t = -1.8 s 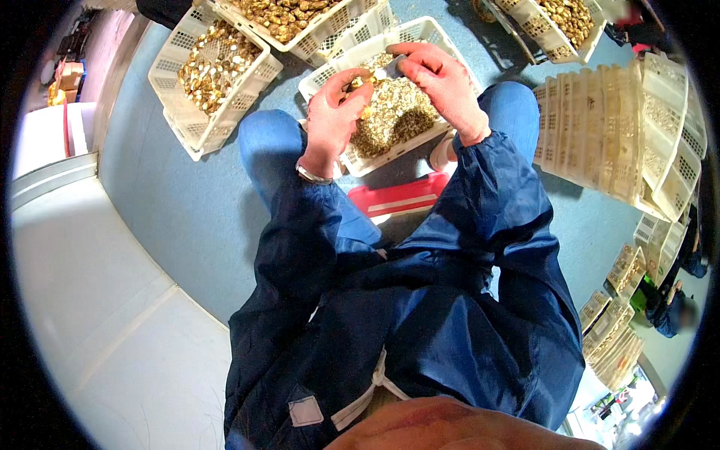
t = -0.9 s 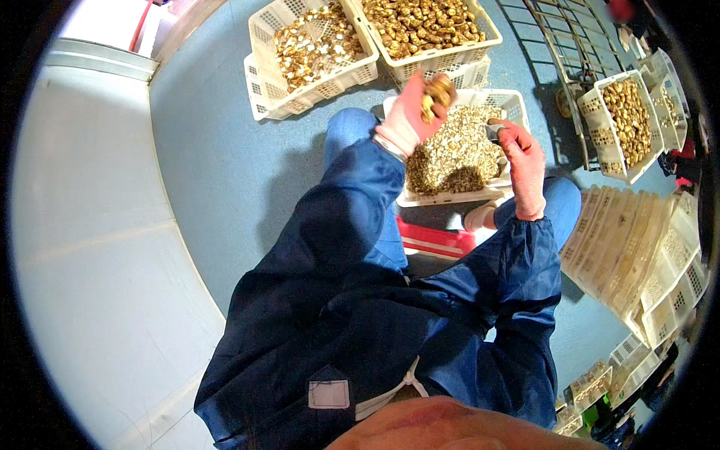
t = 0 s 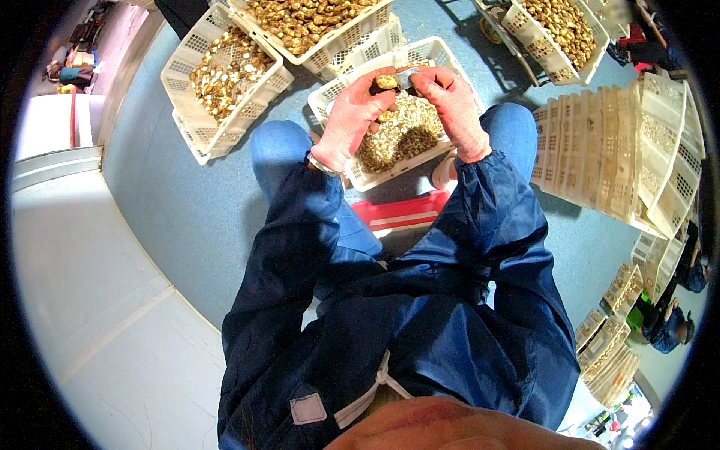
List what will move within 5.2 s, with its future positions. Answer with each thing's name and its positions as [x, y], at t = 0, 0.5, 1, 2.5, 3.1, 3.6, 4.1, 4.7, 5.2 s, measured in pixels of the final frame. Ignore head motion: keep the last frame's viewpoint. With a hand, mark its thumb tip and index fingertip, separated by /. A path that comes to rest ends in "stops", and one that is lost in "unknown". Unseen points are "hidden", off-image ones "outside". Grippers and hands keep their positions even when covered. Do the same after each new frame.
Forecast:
small metal paring knife: [405, 79] [400, 81] [396, 85] [401, 83] [394, 87] [400, 78] [401, 78] [385, 86] [397, 83]
handful of knobbly yellow-brown roots: [384, 94] [374, 101] [379, 103] [377, 99] [376, 103] [373, 99] [368, 99] [366, 100] [378, 104]
left hand: [391, 88]/[392, 75] [374, 84]/[384, 80] [384, 98]/[388, 80] [384, 110]/[385, 84] [378, 96]/[378, 82] [379, 98]/[373, 82] [379, 102]/[371, 79] [377, 101]/[373, 83] [376, 87]/[379, 83]
right hand: [415, 80]/[408, 78] [412, 85]/[406, 74] [406, 90]/[404, 83] [405, 86]/[405, 80] [401, 88]/[398, 83] [404, 80]/[404, 82] [404, 82]/[400, 82] [391, 90]/[393, 90] [403, 80]/[390, 74]

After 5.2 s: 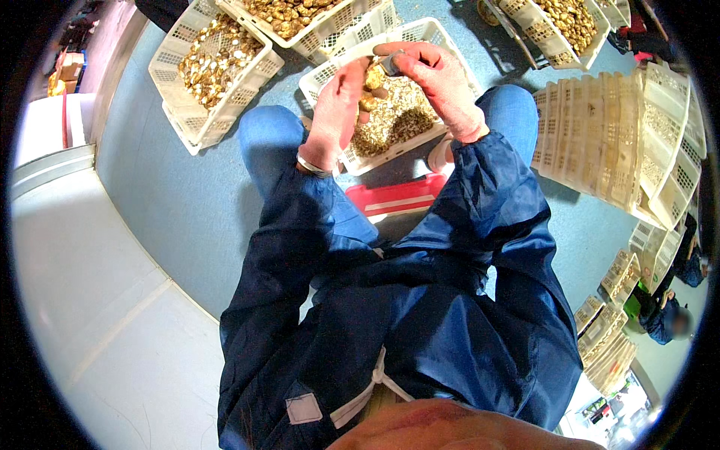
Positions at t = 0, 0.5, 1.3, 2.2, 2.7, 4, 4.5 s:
small metal paring knife: [389, 64] [380, 66] [387, 70] [386, 76] [379, 77] [387, 73] [384, 80]
left hand: [367, 69]/[371, 64] [362, 75]/[372, 63] [376, 86]/[381, 68] [381, 101]/[376, 71] stops
right hand: [396, 61]/[382, 55] [388, 74]/[382, 68] [394, 74]/[389, 68] [394, 77]/[384, 66] [388, 80]/[383, 75] [393, 72]/[383, 66] [393, 76]/[379, 71]

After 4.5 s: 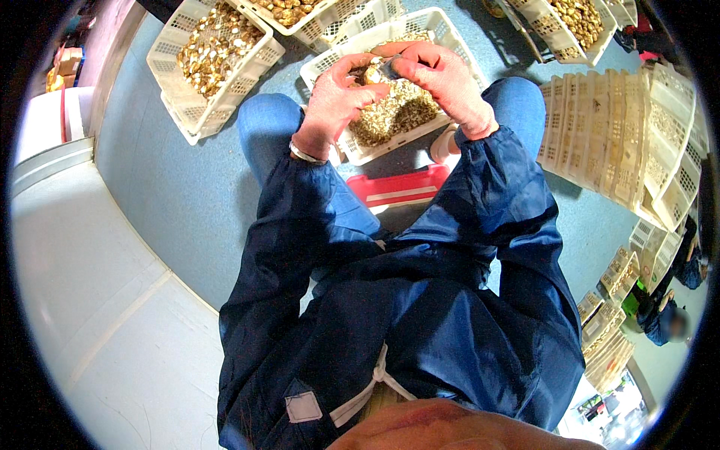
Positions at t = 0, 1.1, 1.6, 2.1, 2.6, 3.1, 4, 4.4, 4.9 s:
small metal paring knife: [389, 67] [381, 71] [386, 62] [405, 46] [396, 56] [394, 61] [395, 59] [394, 53] [407, 50]
handful of knobbly yellow-brown roots: [372, 77] [362, 77] [367, 76] [373, 64] [360, 91] [362, 94] [357, 96] [365, 97] [178, 59]
left hand: [387, 88]/[375, 59] [369, 84]/[369, 64] [367, 81]/[369, 62] [388, 75]/[381, 44] [359, 68]/[378, 55] [360, 71]/[379, 61] [357, 73]/[375, 64] [367, 73]/[383, 61] [185, 46]/[176, 51]
right hand: [398, 64]/[384, 58] [388, 67]/[378, 59] [401, 52]/[385, 54] [417, 42]/[404, 44] [405, 61]/[396, 55] [402, 57]/[389, 53] [404, 53]/[395, 60] [406, 51]/[400, 46] [405, 48]/[405, 47]

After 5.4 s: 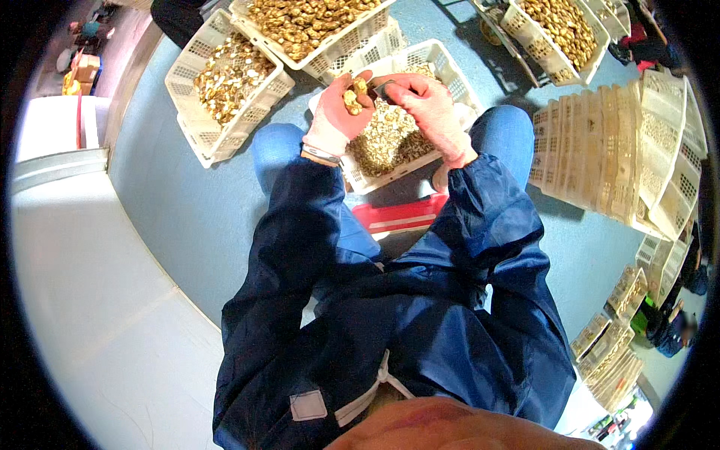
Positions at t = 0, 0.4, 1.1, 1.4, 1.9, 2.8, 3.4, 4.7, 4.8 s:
handful of knobbly yellow-brown roots: [354, 96] [370, 106] [369, 113] [371, 118] [371, 112] [363, 106] [373, 105] [364, 99] [364, 98]
left hand: [364, 89]/[362, 71] [372, 124]/[382, 87] [374, 123]/[387, 95] [378, 102]/[386, 89] [379, 103]/[383, 90] [379, 106]/[379, 89] [376, 101]/[377, 86] [366, 109]/[367, 75] [367, 107]/[367, 75]

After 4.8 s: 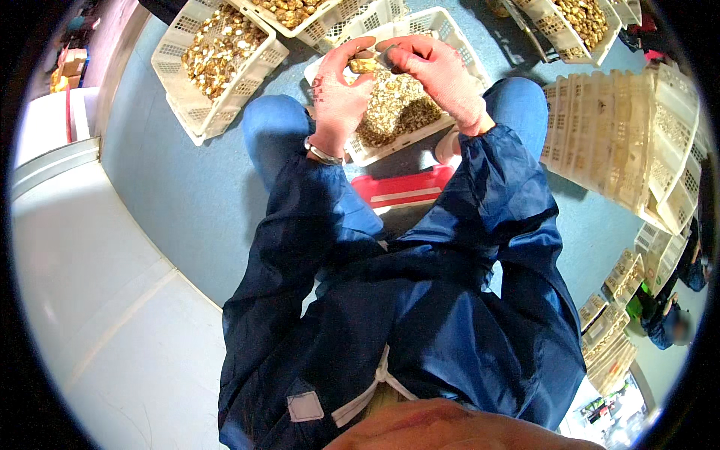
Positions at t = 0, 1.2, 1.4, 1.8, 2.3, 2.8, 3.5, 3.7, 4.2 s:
small metal paring knife: [384, 58] [388, 57] [400, 46] [385, 61] [384, 58] [395, 50] [386, 59] [385, 62] [393, 53]
handful of knobbly yellow-brown roots: [363, 66] [368, 73] [371, 71] [368, 81] [368, 76] [367, 69] [367, 74] [369, 75] [373, 74]
left hand: [368, 76]/[367, 41] [379, 77]/[379, 60] [377, 73]/[380, 57] [373, 70]/[382, 60] [375, 72]/[379, 58] [380, 79]/[381, 54] [374, 79]/[376, 57] [376, 79]/[377, 55] [380, 74]/[383, 59]

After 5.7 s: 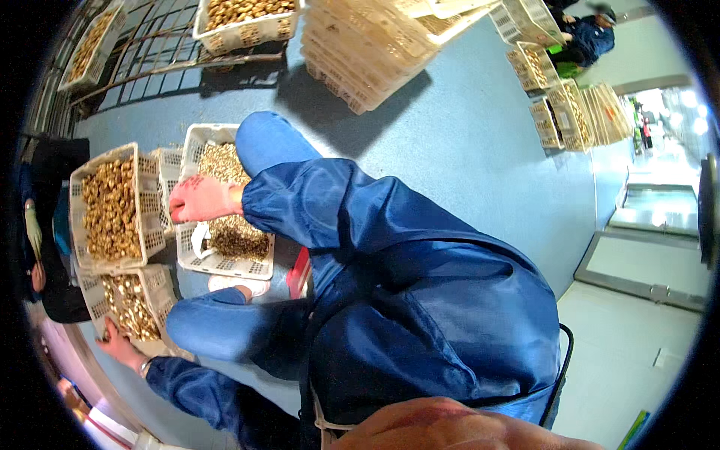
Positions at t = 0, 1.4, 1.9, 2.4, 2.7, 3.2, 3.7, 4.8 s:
small metal paring knife: hidden [188, 205] [186, 213] [189, 221] [189, 222] [188, 232] [184, 228] [182, 230]
left hand: [109, 311]/[102, 318] [178, 240]/[181, 221] [179, 246]/[176, 222] [177, 246]/[172, 231] [185, 241]/[175, 227] [192, 236]/[181, 224] [194, 237]/[181, 225] [189, 241]/[178, 227]

